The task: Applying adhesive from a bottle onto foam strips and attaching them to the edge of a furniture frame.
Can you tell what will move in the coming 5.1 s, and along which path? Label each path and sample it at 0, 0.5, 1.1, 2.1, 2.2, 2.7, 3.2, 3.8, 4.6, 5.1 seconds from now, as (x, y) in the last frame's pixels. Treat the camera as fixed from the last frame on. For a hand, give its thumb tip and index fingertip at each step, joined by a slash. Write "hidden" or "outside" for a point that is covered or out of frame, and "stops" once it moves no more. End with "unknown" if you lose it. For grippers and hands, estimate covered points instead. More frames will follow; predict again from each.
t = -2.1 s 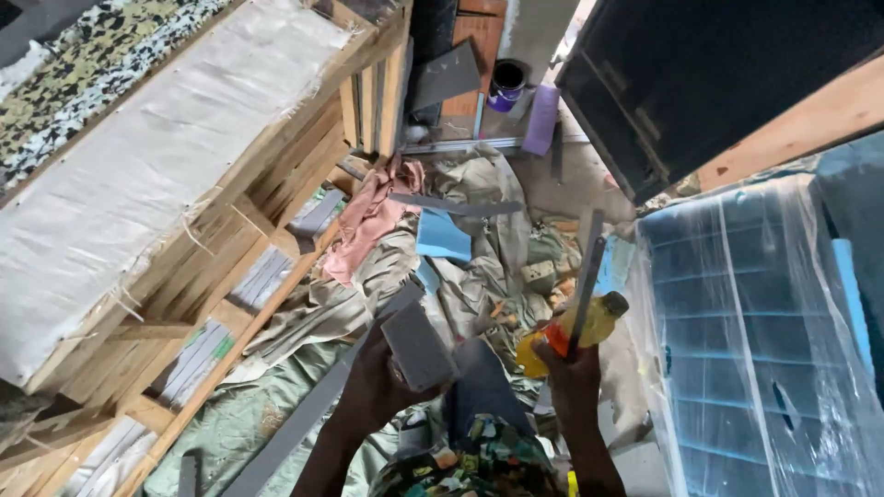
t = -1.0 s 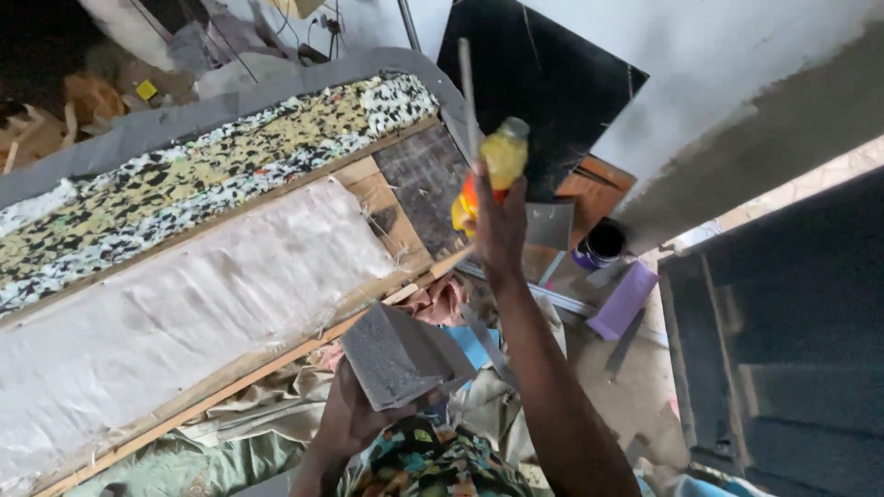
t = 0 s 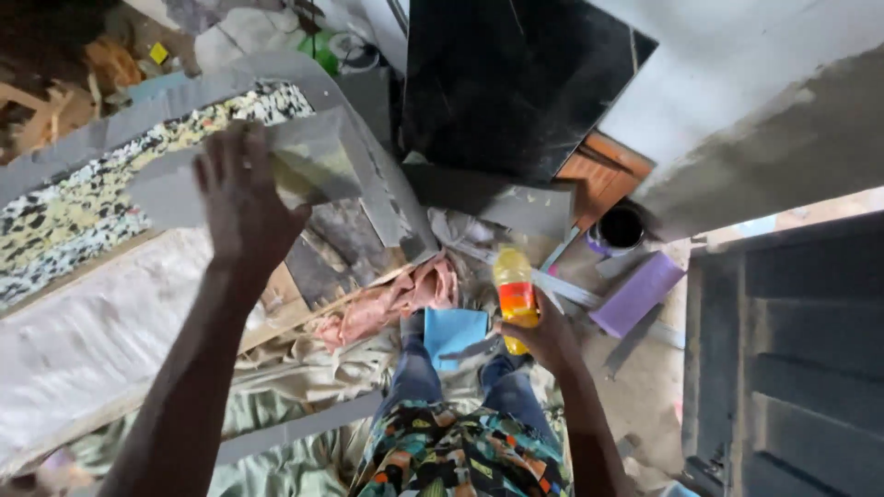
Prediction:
yellow glue bottle with red label: (515, 297) (528, 297) (474, 259) (462, 247) (466, 244) (454, 258) (447, 289) (439, 275) (434, 284) (442, 285)
thick grey foam strip: (249, 173) (290, 182) stops
left hand: (308, 200)/(264, 124) (374, 239)/(356, 189) (398, 259)/(411, 224) (386, 245)/(404, 221) stops
right hand: (496, 326)/(529, 291) (521, 314)/(539, 276) (450, 262)/(495, 246) (481, 234)/(485, 239) (480, 235)/(484, 237) (476, 247)/(474, 247) (468, 285)/(460, 279) (455, 280)/(452, 280) (451, 284)/(457, 285) (454, 287)/(457, 289)

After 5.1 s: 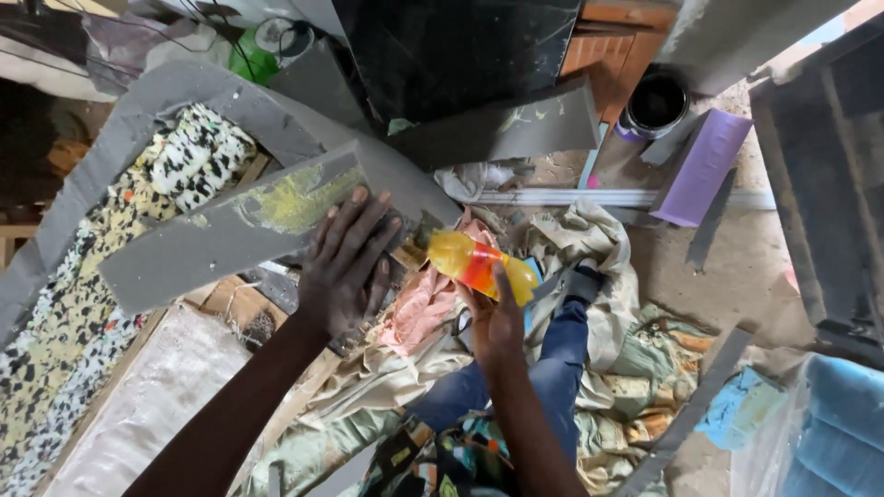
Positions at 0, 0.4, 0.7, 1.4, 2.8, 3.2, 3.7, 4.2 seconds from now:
yellow glue bottle with red label: (478, 266) (478, 281) (465, 241) (490, 259) (490, 244) (503, 244) (478, 222) (487, 236)
right hand: (492, 265)/(496, 263) (497, 279)/(499, 274) (476, 247)/(494, 242) (507, 259)/(519, 253) (495, 226)/(508, 220) (511, 238)/(526, 225) (458, 238)/(511, 210) (471, 233)/(519, 204)

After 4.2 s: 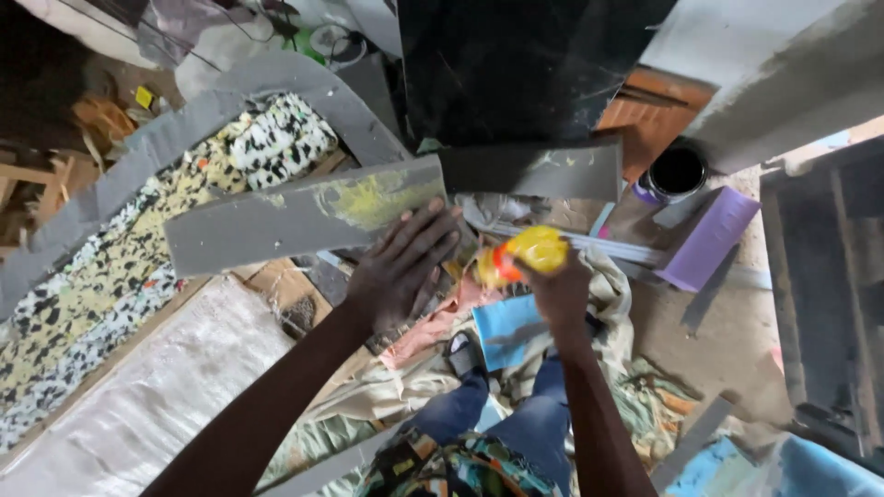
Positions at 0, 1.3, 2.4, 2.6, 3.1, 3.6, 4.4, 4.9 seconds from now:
yellow glue bottle with red label: (522, 257) (620, 326) (625, 367) (608, 371) (614, 482) outside (473, 495) (517, 438)
thick grey foam strip: (307, 215) (307, 215) (298, 414) (336, 400) (339, 449) (395, 428) (379, 426) (367, 445)
left hand: (437, 263)/(459, 225) (383, 286)/(373, 224) (218, 446)/(299, 398) (272, 403)/(318, 375) outside/(350, 440) (418, 482)/(389, 417) (407, 461)/(364, 414) (378, 469)/(347, 430)
right hand: (509, 251)/(556, 232) (671, 324)/(637, 304) (708, 365)/(676, 328) (682, 366)/(661, 328) (685, 461)/(718, 404) outside/(546, 469) (510, 444)/(584, 389) (533, 393)/(618, 340)

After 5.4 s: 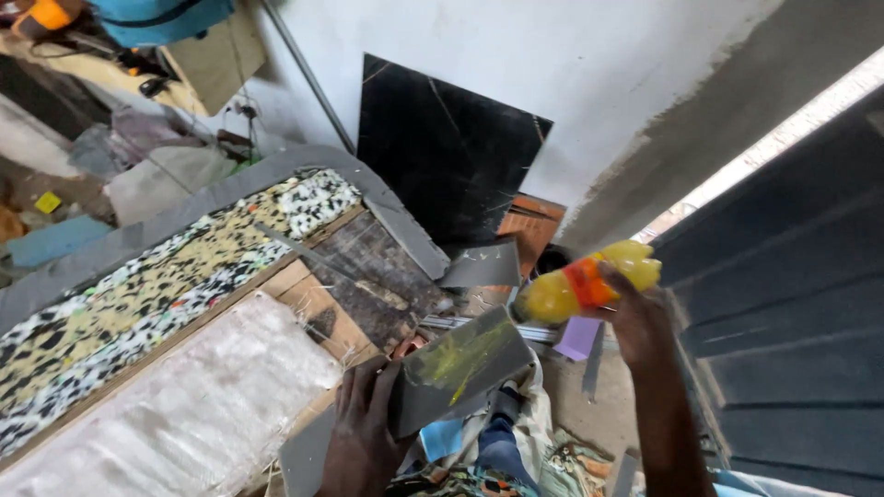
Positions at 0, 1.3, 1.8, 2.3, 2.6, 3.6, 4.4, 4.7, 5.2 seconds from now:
yellow glue bottle with red label: (587, 283) (602, 315) (543, 295) (343, 281) stops
thick grey foam strip: (407, 398) (365, 362) (266, 365) (212, 408) (258, 398) (565, 355) (506, 288) (484, 313) (466, 306)
left hand: (414, 423)/(400, 359) (365, 382)/(349, 346) (278, 376)/(225, 348) (239, 404)/(193, 401) (232, 393)/(253, 375) (511, 326)/(523, 352) (475, 310)/(470, 321) (513, 323)/(472, 300) (508, 273)/(462, 277)
right hand: (606, 272)/(605, 262) (620, 292)/(614, 276) (550, 278)/(541, 264) (345, 303)/(334, 309) (351, 397)/(346, 365) outside/(559, 467) (522, 322)/(519, 284) (499, 303)/(490, 271) (490, 293)/(474, 277)

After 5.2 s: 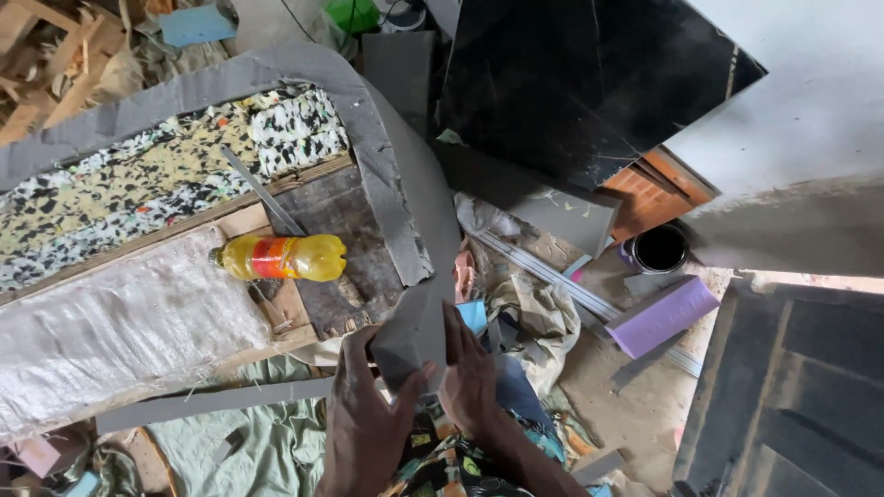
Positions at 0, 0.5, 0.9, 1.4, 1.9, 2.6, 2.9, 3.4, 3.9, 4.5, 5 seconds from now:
yellow glue bottle with red label: (280, 257) (280, 257) (280, 257) (280, 257) (280, 257) (274, 258) (269, 237) (251, 230) stops
thick grey foam strip: (413, 335) (414, 334) (417, 336) (413, 332) (413, 329) (429, 335) (429, 335) (429, 335) (429, 335) (418, 355) (418, 356)
long knife with wooden handle: (287, 221) (287, 221) (287, 221) (287, 221) (287, 221) (283, 210) (307, 205) (501, 239) (463, 283) (451, 301) (463, 325)
left hand: (428, 367)/(380, 335) (427, 359)/(385, 332) (425, 374)/(387, 344) (405, 361)/(377, 331) (407, 366)/(370, 333) (283, 292)/(293, 304) (256, 262)/(230, 233) (258, 252)/(224, 251) (420, 400)/(365, 336) (433, 382)/(423, 354) (406, 374)/(407, 350)
right hand: (432, 348)/(438, 306) (463, 309)/(469, 295) (450, 293)/(443, 269) (455, 309)/(449, 290) (446, 258)/(448, 264) (316, 296)/(353, 283) (361, 267)/(371, 271) (499, 331)/(500, 327) (502, 361)/(490, 363) (500, 370)/(494, 386) (512, 398)/(507, 385)

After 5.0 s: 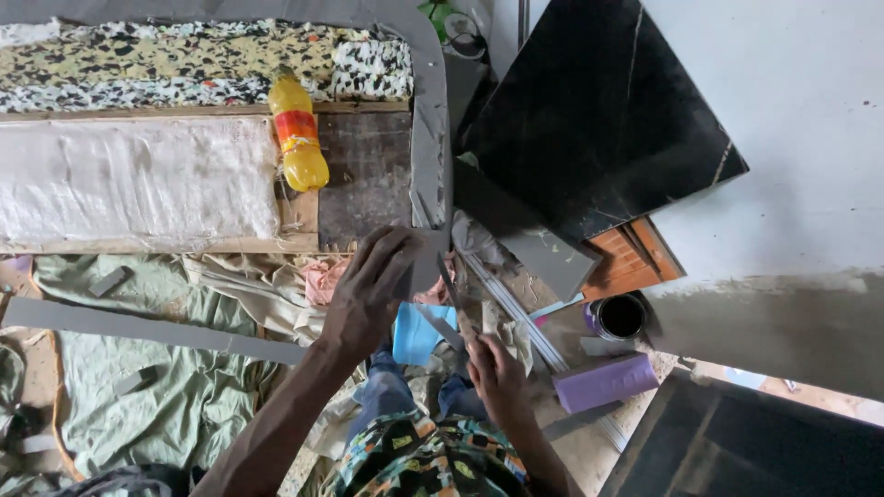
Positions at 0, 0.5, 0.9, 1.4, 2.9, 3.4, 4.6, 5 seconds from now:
thick grey foam strip: (423, 260) (412, 258) (409, 251) (409, 251) (370, 226) (396, 261) (392, 290) (395, 291)
long knife with wooden handle: (449, 283) (457, 325) (451, 324) (486, 356) (428, 174) (441, 243) (479, 244) (470, 244)
short grey foam block: hidden hidden hidden (253, 231) (296, 392) stops
left hand: (405, 275)/(421, 242) (402, 263)/(408, 236) (398, 267)/(399, 228) (263, 255)/(208, 226) (417, 235)/(405, 272) (426, 269)/(425, 297) (418, 268)/(425, 286) (418, 270)/(424, 287)
right hand: (473, 357)/(474, 338) (477, 370)/(474, 378) (471, 372)/(477, 379) (521, 395)/(514, 401) (441, 239)/(458, 258) (509, 262)/(514, 259) (520, 268)/(535, 266) (521, 268)/(540, 269)

